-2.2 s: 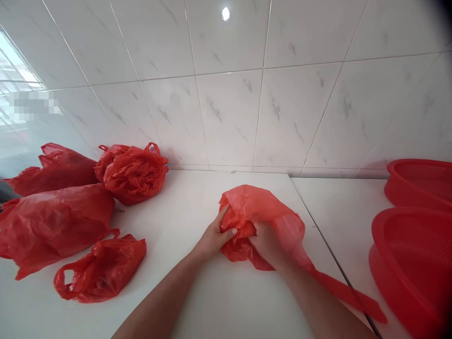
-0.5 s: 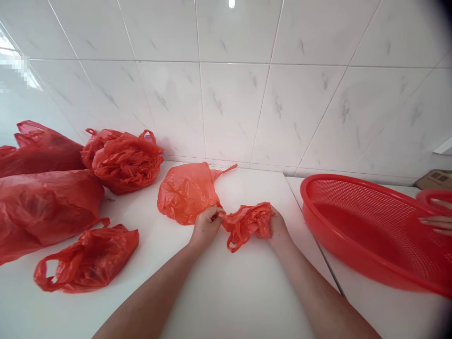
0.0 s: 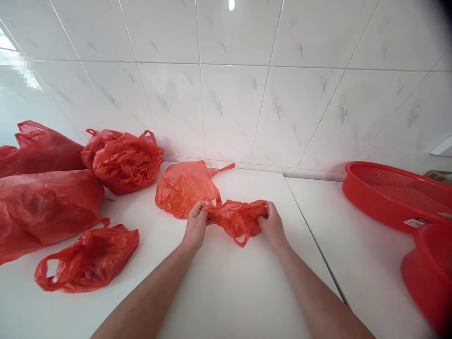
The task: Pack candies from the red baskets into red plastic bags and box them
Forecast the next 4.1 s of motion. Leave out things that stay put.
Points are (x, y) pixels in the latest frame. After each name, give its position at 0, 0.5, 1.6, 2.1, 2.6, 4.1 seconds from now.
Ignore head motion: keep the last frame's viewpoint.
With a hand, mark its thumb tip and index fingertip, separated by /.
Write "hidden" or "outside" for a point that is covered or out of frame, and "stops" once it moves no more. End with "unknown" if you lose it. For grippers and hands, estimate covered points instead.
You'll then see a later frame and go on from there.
small red plastic bag: (238, 218) (233, 209) (244, 222) (248, 221) (252, 216) (246, 217)
left hand: (210, 205)/(210, 210) (205, 202)/(203, 209) (238, 236)/(243, 222) (207, 218)/(214, 209) (220, 217)/(221, 215) (204, 204)/(209, 202)
right hand: (258, 216)/(258, 204) (269, 207)/(267, 208) (261, 216)/(260, 217) (270, 216)/(270, 213) (279, 210)/(276, 206) (265, 223)/(271, 227)

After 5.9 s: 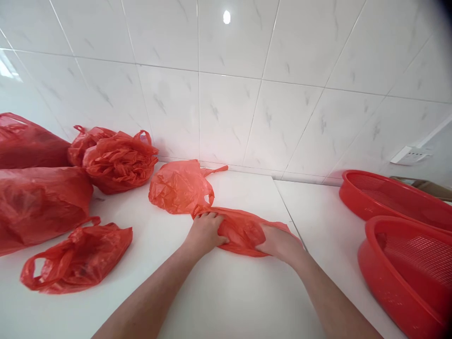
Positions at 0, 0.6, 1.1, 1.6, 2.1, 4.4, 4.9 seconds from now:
small red plastic bag: (242, 232) (248, 240) (241, 238) (243, 233) (243, 233) (242, 235) (243, 237)
red perforated basket: (413, 273) (413, 273) (413, 273) (413, 273) outside outside outside
left hand: (228, 239)/(228, 218) (236, 241)/(230, 244) (224, 219)/(219, 210) (222, 216)/(217, 208) (223, 218)/(218, 210) (220, 220)/(216, 211) (220, 221)/(216, 211)
right hand: (265, 246)/(260, 241) (254, 234)/(252, 216) (253, 223)/(254, 224) (443, 313)/(449, 295) outside unknown

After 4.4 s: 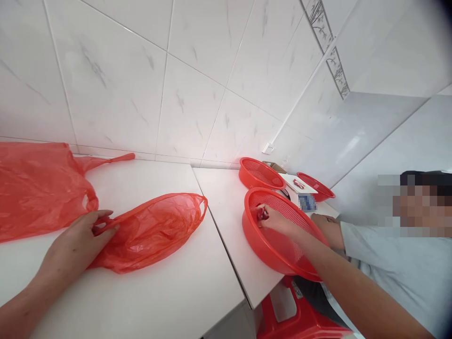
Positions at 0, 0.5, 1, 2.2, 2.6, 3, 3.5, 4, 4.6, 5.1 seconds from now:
small red plastic bag: (152, 233) (152, 235) (159, 233) (159, 235) (161, 235) (160, 234) (158, 235) (155, 237) (150, 234) (127, 227)
handful of wrapped candies: hidden (256, 217) (262, 201) (156, 240) (156, 240) (156, 240) (156, 240) (156, 240) (152, 238) hidden
left hand: (115, 225)/(109, 215) (116, 226)/(110, 215) (115, 226)/(112, 211) (107, 229)/(110, 212) (107, 229)/(109, 213) (109, 229)/(110, 212) (110, 230)/(110, 213) (113, 225)/(109, 211) (79, 216)/(74, 200) (10, 118)/outside

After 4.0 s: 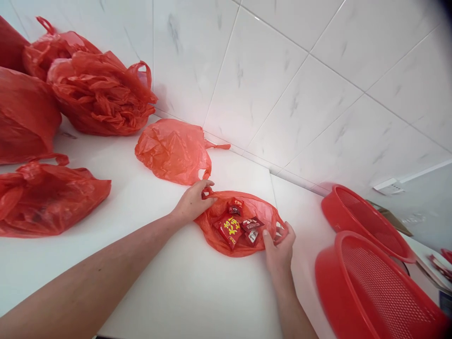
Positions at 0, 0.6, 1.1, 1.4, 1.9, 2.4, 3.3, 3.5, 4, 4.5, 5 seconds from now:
small red plastic bag: (237, 224) (244, 224) (268, 223) (243, 222) (252, 225) (241, 205) (241, 213) (239, 217) (239, 219) stops
left hand: (215, 198)/(214, 185) (211, 185)/(207, 170) (240, 108)/(230, 87) (190, 184)/(186, 150) (245, 206)/(247, 195) (228, 184)/(225, 177) (228, 187)/(228, 178) (229, 191)/(232, 179) (242, 199)/(239, 186) (246, 194)/(247, 187) (240, 188)/(239, 186)
right hand: (267, 230)/(285, 222) (296, 224)/(293, 232) (376, 198)/(363, 202) (310, 229)/(308, 208) (273, 202)/(264, 197) unknown

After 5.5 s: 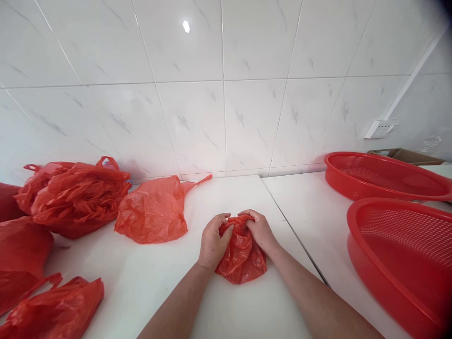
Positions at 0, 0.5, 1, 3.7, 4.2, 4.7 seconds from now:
small red plastic bag: (241, 252) (237, 232) (237, 224) hidden hidden hidden
left hand: (231, 226)/(230, 225) (204, 216)/(205, 216) (202, 217)/(201, 210) unknown
right hand: (245, 222)/(239, 217) (267, 204)/(269, 200) (276, 200)/(272, 199) unknown

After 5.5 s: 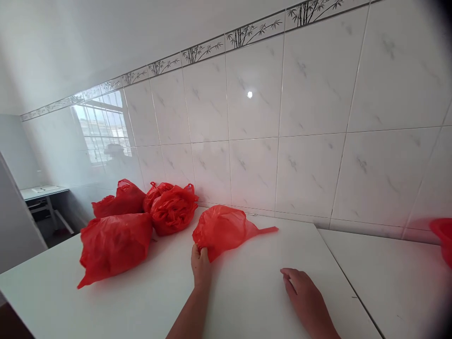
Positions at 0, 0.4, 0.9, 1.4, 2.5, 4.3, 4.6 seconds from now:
pale red plastic bag with long handle: (222, 231) (256, 247) (277, 269) (262, 270) (267, 288) (274, 305) (274, 301)
left hand: (208, 249)/(211, 245) (227, 254)/(230, 253) (244, 263)/(247, 261) (232, 253)/(234, 252) (241, 265)/(249, 267) unknown
right hand: (286, 278)/(280, 274) (266, 287)/(257, 268) (292, 273)/(300, 276) (301, 298)/(287, 287) (307, 281)/(299, 278) (298, 273)/(301, 274) (297, 277)/(301, 282)

